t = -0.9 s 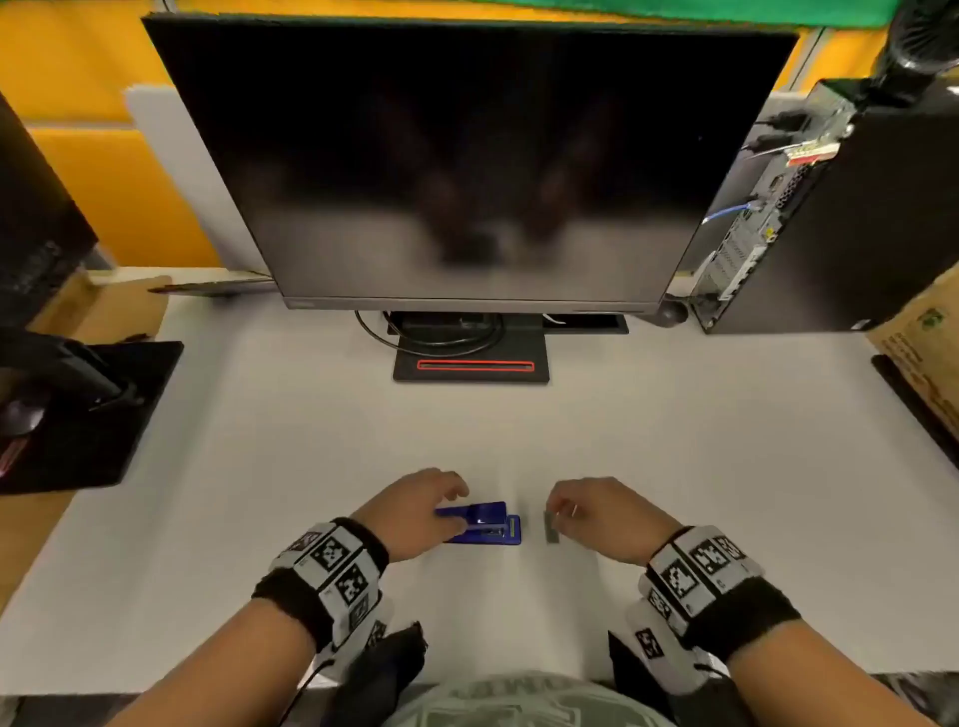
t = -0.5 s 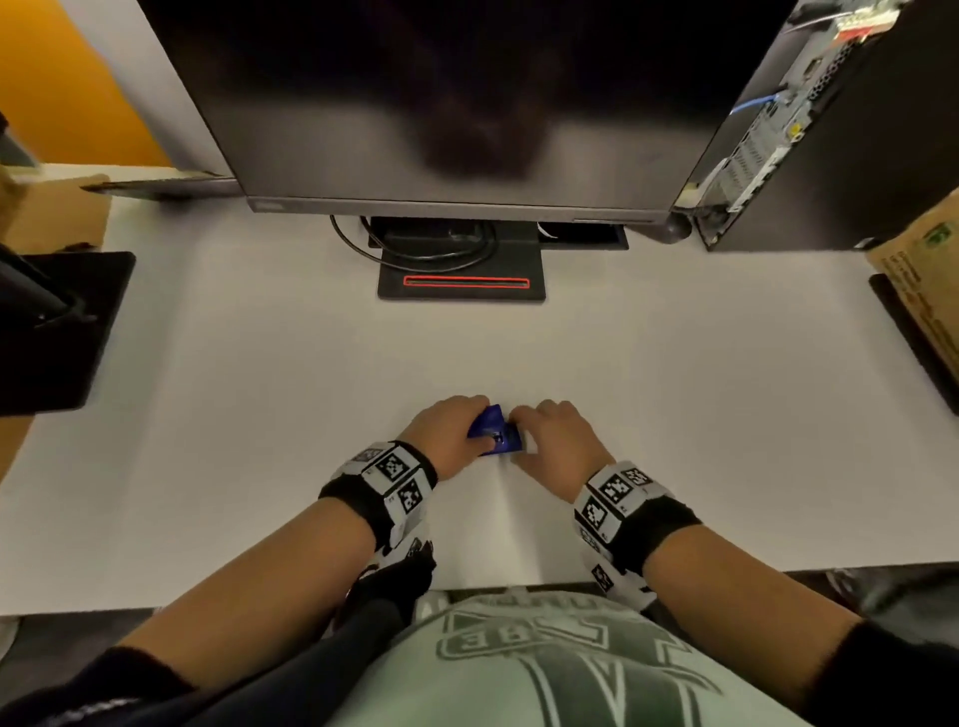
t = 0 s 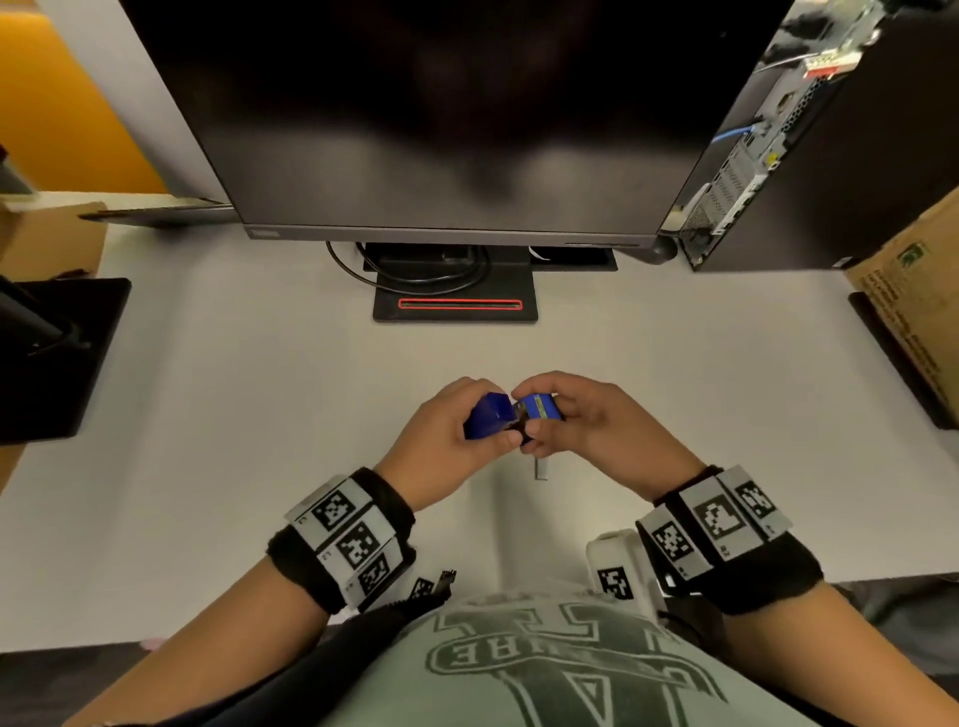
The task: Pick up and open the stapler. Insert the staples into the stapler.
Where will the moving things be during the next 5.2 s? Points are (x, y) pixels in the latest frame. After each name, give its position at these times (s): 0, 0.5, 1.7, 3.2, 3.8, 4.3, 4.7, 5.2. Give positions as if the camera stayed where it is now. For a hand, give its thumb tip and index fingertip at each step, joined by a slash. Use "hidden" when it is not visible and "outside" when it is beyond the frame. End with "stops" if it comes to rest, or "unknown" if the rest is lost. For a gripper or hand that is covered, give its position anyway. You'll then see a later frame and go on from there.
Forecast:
blue stapler: (512, 415) (505, 382) (542, 433) (504, 410) (471, 423) (469, 430) stops
small gray strip of staples: (541, 468) (541, 468) (541, 468) (541, 468) (535, 430) (528, 381) (501, 390) (500, 389)
left hand: (523, 431)/(517, 415) (513, 404)/(515, 380) (554, 490)/(612, 381) (522, 378)/(537, 390) (481, 405)/(493, 417) (474, 414)/(489, 423) (480, 416)/(492, 422) (484, 407)/(492, 417)
right hand: (529, 428)/(511, 401) (539, 375)/(513, 354) (641, 292)/(606, 289) (587, 320)/(561, 321) (531, 465)/(538, 451) (545, 371)/(536, 374) (512, 366)/(506, 376) (512, 364)/(503, 376)

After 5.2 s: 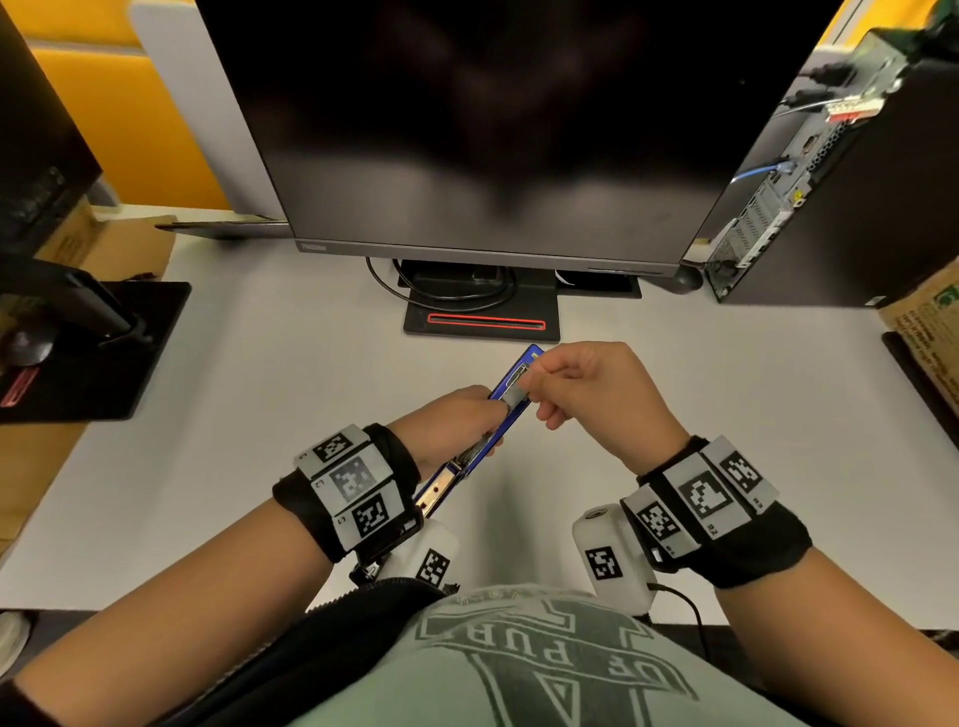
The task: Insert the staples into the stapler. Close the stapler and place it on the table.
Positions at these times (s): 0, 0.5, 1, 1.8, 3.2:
blue stapler: (482, 439) (486, 440) (490, 440) (503, 430) (579, 419)
left hand: (501, 414)/(507, 423) (501, 419)/(510, 428) (513, 411)/(516, 421) (518, 405)/(526, 410) (557, 408)/(533, 396)
right hand: (529, 373)/(520, 384) (529, 379)/(527, 389) (538, 376)/(535, 386) (538, 375)/(553, 355) (625, 409)/(639, 402)

